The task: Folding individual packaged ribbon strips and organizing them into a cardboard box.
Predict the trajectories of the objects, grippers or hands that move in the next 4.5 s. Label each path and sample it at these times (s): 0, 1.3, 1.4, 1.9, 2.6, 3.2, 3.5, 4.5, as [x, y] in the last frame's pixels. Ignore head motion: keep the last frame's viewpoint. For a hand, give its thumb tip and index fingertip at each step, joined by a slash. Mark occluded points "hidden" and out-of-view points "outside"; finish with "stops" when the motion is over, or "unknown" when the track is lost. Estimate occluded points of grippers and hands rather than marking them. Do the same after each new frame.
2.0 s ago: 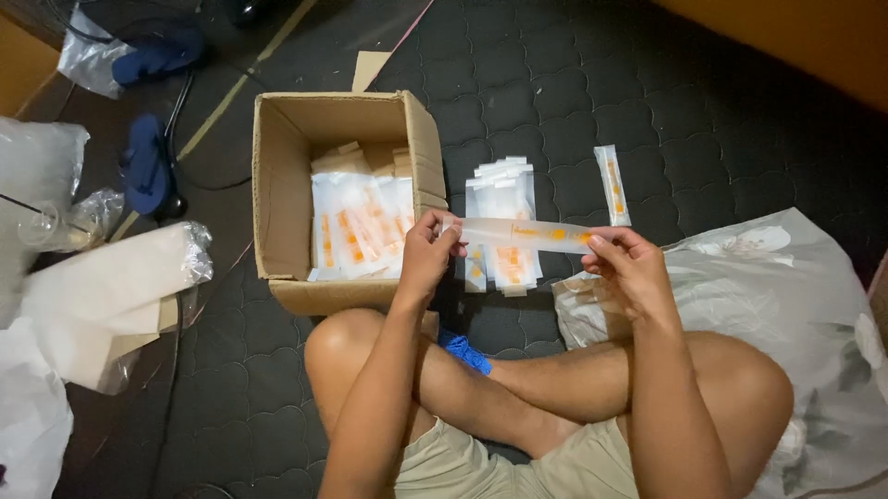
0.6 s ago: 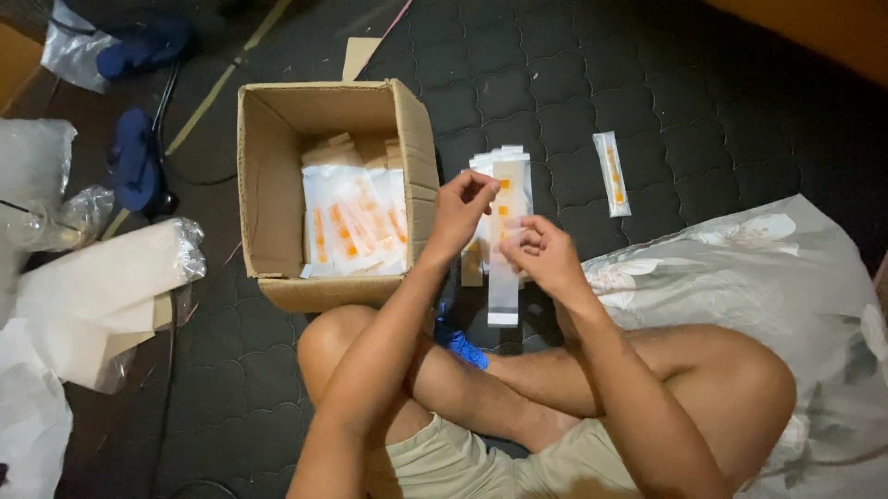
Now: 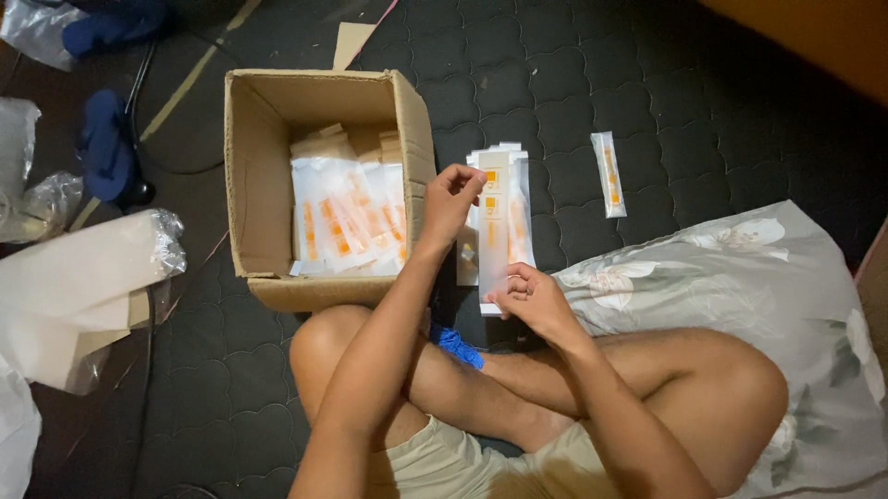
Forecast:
translucent sleeve with orange print: [494, 233] [530, 219] [550, 224] [563, 251] [538, 219] [542, 217] [541, 217] [524, 256]
left hand: [486, 174]/[483, 176] [450, 209]/[454, 205] [464, 225]/[467, 220] [497, 242]/[505, 238] [456, 217]/[463, 213] [462, 216]/[469, 211] [461, 216]/[469, 211] [518, 232]/[517, 228]
right hand: [495, 298]/[495, 275] [596, 230]/[597, 226] [593, 230]/[587, 223] [527, 240]/[531, 235] [586, 223]/[592, 221] [590, 220]/[596, 219] [590, 221]/[596, 219] [520, 244]/[526, 229]

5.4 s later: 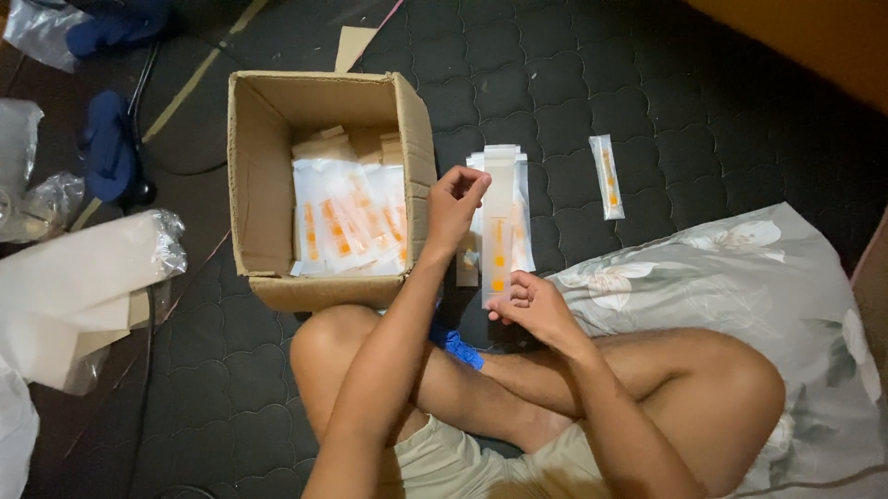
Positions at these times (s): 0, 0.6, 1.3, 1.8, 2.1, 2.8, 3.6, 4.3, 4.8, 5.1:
translucent sleeve with orange print: [498, 233] [498, 232] [542, 260] [521, 253] [502, 258] [496, 260] [525, 244] [561, 272] [540, 240] [536, 240]
left hand: [488, 177]/[486, 177] [487, 180]/[485, 180] [509, 253]/[510, 257] [519, 216]/[517, 214] [501, 192]/[497, 192] [494, 194]/[492, 192] [462, 214]/[459, 207] [494, 267]/[502, 265] [455, 243]/[460, 239] [452, 241]/[455, 233]
right hand: [493, 308]/[494, 289] [494, 306]/[497, 296] [559, 254]/[543, 247] [524, 253]/[515, 249] [506, 286]/[500, 281] [496, 311]/[488, 306] [552, 278]/[590, 246] [512, 265]/[519, 276] [584, 241]/[588, 240] [580, 242]/[584, 240]

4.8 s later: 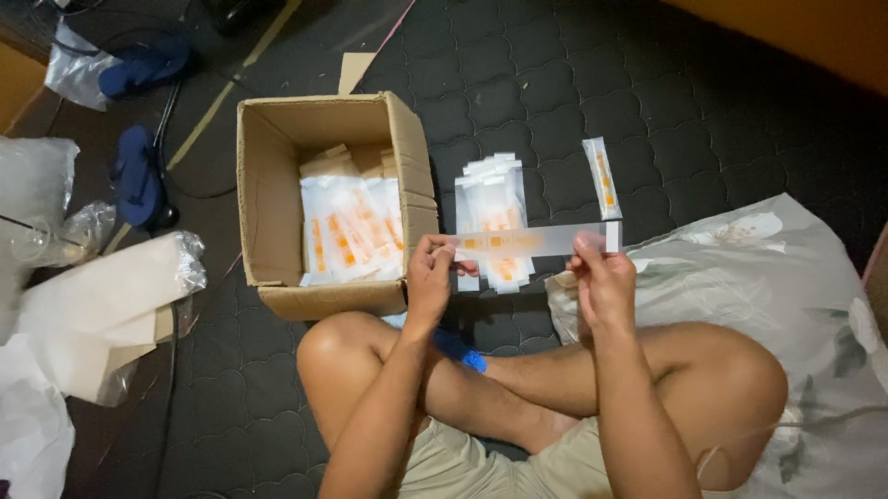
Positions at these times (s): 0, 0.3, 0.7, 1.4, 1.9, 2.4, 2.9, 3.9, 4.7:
translucent sleeve with orange print: [534, 241] [531, 241] [532, 241] [538, 241] [529, 279] [516, 260] [499, 235] [494, 228] [565, 263]
left hand: [452, 248]/[457, 243] [449, 246]/[452, 239] [450, 247]/[453, 239] [453, 250]/[457, 242] [496, 257]/[504, 247] [509, 211]/[507, 216] [489, 188]/[487, 192] [473, 184]/[475, 187] [509, 259]/[503, 258]
right hand: [578, 241]/[582, 240] [575, 242]/[579, 240] [576, 241]/[579, 240] [579, 238]/[583, 238] [531, 253]/[535, 242] [510, 272]/[515, 254] [505, 307]/[506, 294] [515, 298]/[516, 283] [518, 262]/[525, 261]

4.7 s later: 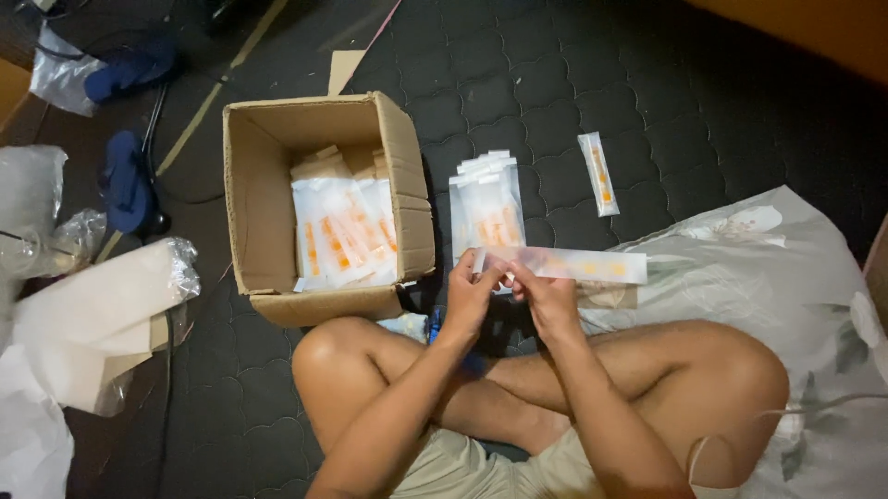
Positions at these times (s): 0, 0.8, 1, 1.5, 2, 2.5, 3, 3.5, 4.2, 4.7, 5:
translucent sleeve with orange print: [561, 265] [507, 240] [506, 239] [509, 240] [545, 261] [521, 266] [493, 242] [493, 243] [495, 250] [523, 236] [506, 238]
left hand: [503, 262]/[497, 262] [452, 244]/[446, 242] [451, 244]/[444, 244] [454, 244]/[448, 244] [497, 298]/[497, 289] [511, 245]/[509, 246] [475, 177]/[473, 179] [478, 177]/[476, 179] [472, 199]/[470, 204] [486, 228]/[504, 214] [494, 200]/[495, 199]
right hand: [513, 264]/[521, 263] [572, 242]/[578, 240] [575, 241]/[579, 240] [579, 240]/[582, 239] [602, 232]/[606, 231] [518, 263]/[524, 246] [500, 296]/[494, 278] [498, 294]/[491, 281] [503, 300]/[502, 297] [562, 216]/[519, 217] [511, 224]/[496, 224]

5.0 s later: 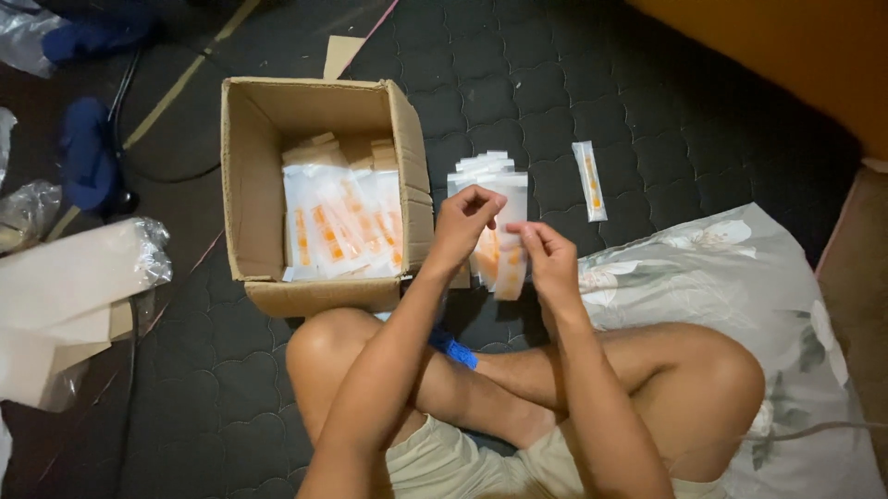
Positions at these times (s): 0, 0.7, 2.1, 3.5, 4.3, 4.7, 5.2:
translucent sleeve with orange print: [512, 238] [504, 268] [498, 235] [491, 235] stops
translucent sleeve with orange print: hidden hidden hidden [342, 226] [513, 226] [532, 253] [510, 225]
left hand: [504, 200]/[504, 199] [494, 201]/[492, 202] [479, 192]/[480, 197] [350, 224]/[353, 188] [456, 234]/[453, 224] [488, 259]/[482, 244] [453, 216]/[451, 204]
right hand: [523, 224]/[507, 224] [515, 315]/[501, 314] [497, 299]/[498, 286] [367, 218]/[368, 193] [536, 246]/[523, 233] [497, 255]/[503, 251] [567, 228]/[567, 220]

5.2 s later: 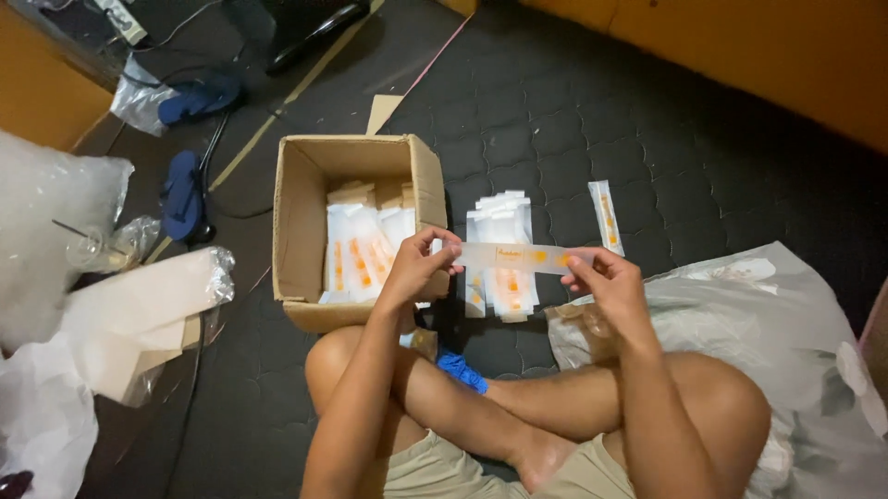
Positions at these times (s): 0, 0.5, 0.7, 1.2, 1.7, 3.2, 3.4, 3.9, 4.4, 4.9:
translucent sleeve with orange print: [513, 258] [511, 253] [508, 251] [541, 280] [521, 293] [502, 282] [505, 263] [551, 224] [563, 241] [541, 231]
left hand: [460, 248]/[460, 238] [455, 239]/[461, 235] [454, 236]/[459, 232] [495, 307]/[501, 306] [527, 237]/[530, 236] [495, 216]/[497, 212] [473, 211]/[475, 208] [482, 235]/[481, 233] [488, 243]/[485, 241] [463, 230]/[464, 225]
right hand: [569, 261]/[570, 254] [578, 259]/[571, 246] [576, 254]/[568, 243] [582, 231]/[582, 226] [530, 261]/[538, 236] [493, 312]/[491, 300] [518, 296]/[520, 286] [559, 263]/[560, 248] [564, 244]/[569, 247] [588, 231]/[592, 229]

